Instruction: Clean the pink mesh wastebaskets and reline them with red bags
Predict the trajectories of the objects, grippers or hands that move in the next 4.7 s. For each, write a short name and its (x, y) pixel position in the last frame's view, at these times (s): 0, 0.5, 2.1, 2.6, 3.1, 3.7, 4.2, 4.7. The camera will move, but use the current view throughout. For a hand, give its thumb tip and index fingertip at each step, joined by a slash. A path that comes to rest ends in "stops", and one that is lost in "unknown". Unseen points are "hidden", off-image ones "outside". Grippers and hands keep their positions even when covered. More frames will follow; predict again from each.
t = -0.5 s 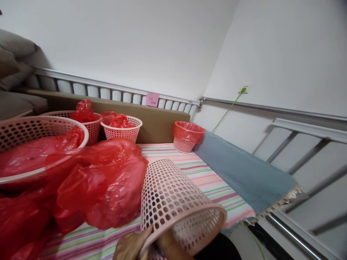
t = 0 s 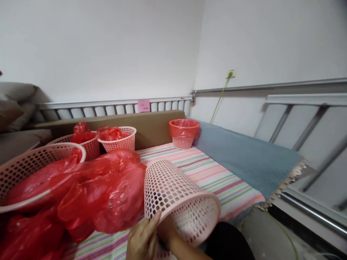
pink mesh wastebasket: (176, 202) (191, 206) (189, 210) (187, 209) (187, 210) (188, 209) (183, 205) (191, 205)
grey-purple cleaning cloth: hidden hidden (175, 213) (175, 211) (163, 224) (169, 214) (173, 210) (168, 219)
left hand: (153, 227)/(158, 212) (165, 217)/(171, 203) (178, 214)/(186, 198) (170, 233)/(170, 213) (170, 236)/(170, 216) (171, 221)/(176, 205) (167, 245)/(159, 222) (179, 213)/(181, 197)

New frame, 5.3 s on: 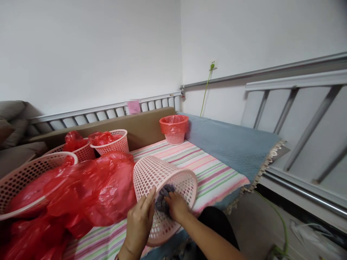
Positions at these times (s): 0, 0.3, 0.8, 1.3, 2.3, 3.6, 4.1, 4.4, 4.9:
grey-purple cleaning cloth: (164, 199) (162, 200) (160, 207) (166, 199) (163, 206) (165, 202) (167, 206) (168, 208) (171, 200)
left hand: (152, 203)/(153, 189) (145, 221)/(143, 204) (154, 204)/(159, 189) (154, 203)/(158, 189) (155, 213)/(158, 197) (154, 224)/(150, 206) (164, 210)/(166, 195) (164, 210)/(167, 194) (159, 224)/(154, 204)
right hand: (171, 205)/(166, 200) (168, 208)/(163, 200) (161, 216)/(156, 210) (175, 204)/(169, 198) (162, 219)/(157, 209) (165, 213)/(164, 196) (161, 215)/(157, 207) (169, 208)/(164, 201) (177, 205)/(171, 196)

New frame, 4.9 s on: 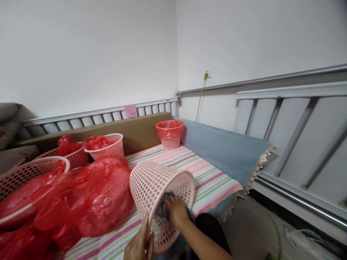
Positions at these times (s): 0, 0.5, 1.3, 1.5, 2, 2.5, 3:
grey-purple cleaning cloth: (165, 207) (158, 215) (163, 205) (157, 209) (155, 211) (161, 202) (156, 206)
left hand: (151, 232)/(146, 211) (155, 210)/(156, 194) (148, 224)/(146, 205) (145, 216)/(145, 199) (151, 194)/(156, 181) (151, 197)/(155, 184) (151, 197)/(155, 184)
right hand: (170, 212)/(165, 202) (157, 223)/(154, 214) (169, 208)/(165, 203) (162, 214)/(158, 206) (158, 216)/(154, 208) (165, 206)/(162, 200) (158, 214)/(154, 209)

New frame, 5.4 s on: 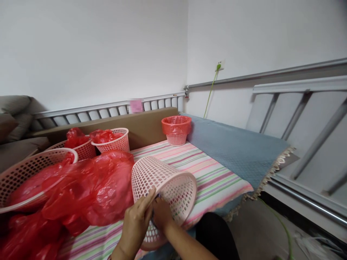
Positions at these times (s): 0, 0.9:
left hand: (149, 204)/(154, 189) (131, 207)/(129, 196)

